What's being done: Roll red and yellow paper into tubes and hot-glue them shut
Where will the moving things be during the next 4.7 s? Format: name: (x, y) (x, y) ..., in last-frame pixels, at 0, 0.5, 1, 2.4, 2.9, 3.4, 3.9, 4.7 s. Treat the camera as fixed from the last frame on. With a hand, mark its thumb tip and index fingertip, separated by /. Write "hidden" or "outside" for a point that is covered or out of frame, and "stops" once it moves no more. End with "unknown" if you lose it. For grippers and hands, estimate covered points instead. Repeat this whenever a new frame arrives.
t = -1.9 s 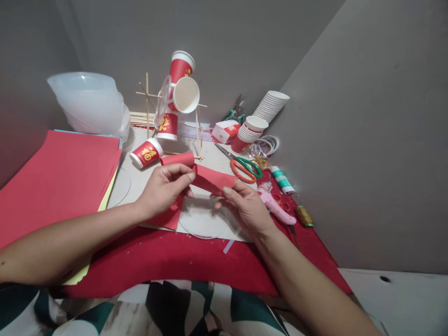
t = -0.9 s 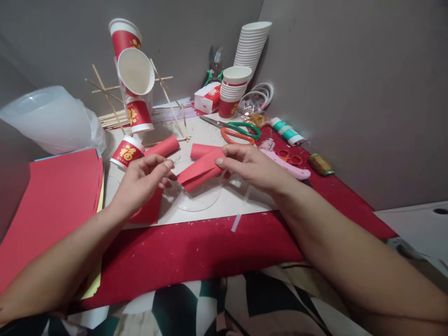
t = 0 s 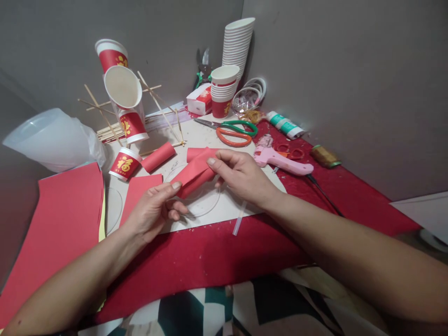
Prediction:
curled red paper sheet: (195, 174) (189, 174) (189, 174) (193, 172) (189, 169) (183, 169) (180, 165) (179, 167)
left hand: (182, 182)/(181, 192) (184, 184)/(181, 190) (188, 183)/(185, 187) (182, 185)/(184, 180) (178, 178)/(176, 186) (172, 177)/(172, 181) (171, 174)/(169, 178) (170, 174)/(176, 177)
right hand: (203, 161)/(209, 173) (203, 162)/(208, 175) (199, 165)/(207, 180) (200, 168)/(205, 175) (208, 152)/(209, 161) unknown

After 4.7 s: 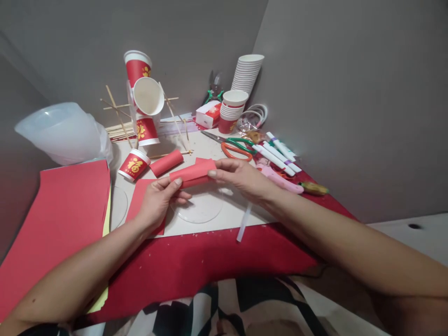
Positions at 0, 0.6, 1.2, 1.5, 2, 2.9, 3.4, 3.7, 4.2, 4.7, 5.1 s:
curled red paper sheet: (193, 174) (192, 174) (195, 174) (206, 161) (202, 170) (194, 173) (190, 174) (191, 175) (192, 176) (193, 177) (191, 181)
clear round plastic lid: (199, 202) (199, 202) (199, 202) (199, 202) (198, 212) stops
left hand: (184, 179)/(188, 182) (183, 179)/(184, 183) (180, 175)/(183, 183) (180, 178)/(179, 172) (184, 195)/(182, 180) (181, 177)/(187, 182) (177, 176)/(183, 182) (179, 176)/(185, 181) (181, 176)/(187, 181) (183, 177)/(186, 182) (191, 183)/(189, 192)
right hand: (206, 175)/(208, 174) (199, 167)/(198, 175) (201, 172)/(199, 170) (213, 157)/(214, 158) (208, 166)/(208, 165) (202, 171)/(195, 172) (210, 160)/(208, 172) (200, 176)/(207, 182) (208, 168)/(212, 182) (204, 175)/(222, 185) (202, 180)/(218, 190)

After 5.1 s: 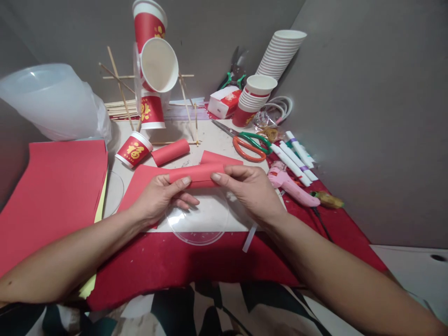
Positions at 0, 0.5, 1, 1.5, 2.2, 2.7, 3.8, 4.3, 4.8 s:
curled red paper sheet: (197, 176) (200, 177) (206, 170) (200, 177) (196, 178) (194, 178) (194, 178) (197, 175) (201, 171)
left hand: (196, 179)/(193, 188) (198, 182)/(193, 192) (188, 174)/(187, 177) (198, 177)/(190, 188) (195, 177)/(184, 192) (194, 176)/(185, 193) (195, 180)/(190, 191) (192, 177)/(190, 184) (186, 170)/(183, 176)
right hand: (211, 177)/(227, 190) (208, 184)/(212, 186) (215, 171)/(215, 171) (210, 181)/(208, 178) (222, 162)/(227, 188) (210, 176)/(219, 188) (207, 183)/(215, 192) (208, 182)/(209, 183) (213, 177)/(214, 180)

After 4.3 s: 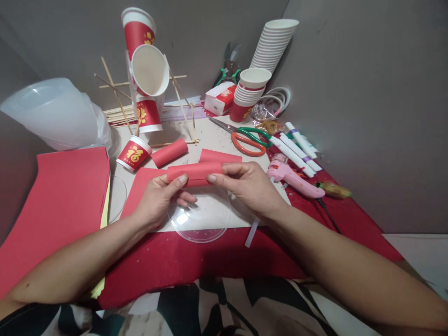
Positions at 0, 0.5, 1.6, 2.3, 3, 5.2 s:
curled red paper sheet: (195, 174) (199, 170) (201, 168) (199, 173) (194, 173) (204, 191)
left hand: (190, 176)/(189, 183) (183, 170)/(181, 176) (182, 172)/(184, 170) (193, 177)/(194, 182) (191, 175)/(190, 184) (193, 212)/(202, 204)
right hand: (205, 181)/(207, 181) (211, 175)/(212, 178) (214, 170)/(216, 173) (212, 178)/(215, 177) (216, 165)/(223, 185) (213, 181)/(210, 177)

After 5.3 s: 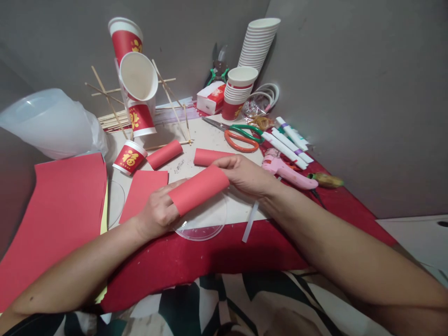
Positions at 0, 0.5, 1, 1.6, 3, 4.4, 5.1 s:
curled red paper sheet: (199, 189) (181, 174) (179, 171) (174, 164) (179, 170) (175, 165) (177, 169)
red paper tube: (212, 157) (212, 157) (215, 157) (216, 178) (210, 184) stops
left hand: (189, 210)/(198, 202) (185, 193)/(188, 176) (183, 189)/(187, 168) (176, 181)/(176, 177) (181, 184)/(180, 180) (178, 183)/(180, 174) (173, 169)/(177, 174)
right hand: (206, 179)/(203, 176) (222, 154)/(218, 152) (220, 164)/(217, 144) (231, 176)/(215, 169) (210, 202)/(204, 169) (227, 165)/(212, 152) (285, 181)/(278, 169)

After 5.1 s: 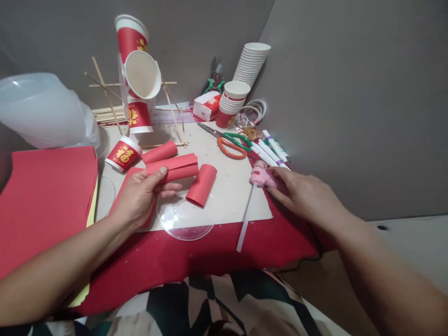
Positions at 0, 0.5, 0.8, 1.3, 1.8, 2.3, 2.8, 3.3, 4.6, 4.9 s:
curled red paper sheet: (173, 168) (175, 169) (173, 166) (167, 163) (179, 153) (179, 153) (179, 153) (179, 153) (167, 161) (176, 168)
pink hot glue gun: (267, 176) (366, 147) (296, 167) (287, 144) (323, 134) (308, 144) (381, 138) (377, 142) (254, 177) (246, 182)
white marker with purple band: hidden (327, 129) (276, 148) (258, 141) (267, 144) (235, 172) (226, 172) (255, 157) stops
left hand: (170, 168)/(173, 172) (174, 174)/(174, 170) (170, 171)/(172, 169) (171, 174)/(170, 166) (156, 158)/(149, 141) (252, 158)/(245, 163) (237, 174)/(239, 173) (260, 130)/(258, 131) (156, 166)/(156, 171) (164, 174)/(162, 184)
right hand: (269, 187)/(263, 176) (337, 164)/(329, 154) (275, 172)/(267, 172) (273, 143)/(265, 159) (298, 132)/(281, 154) (289, 148)/(267, 163) (338, 140)/(310, 158) (330, 143)/(315, 157) (231, 188)/(226, 194) (219, 195)/(220, 197)

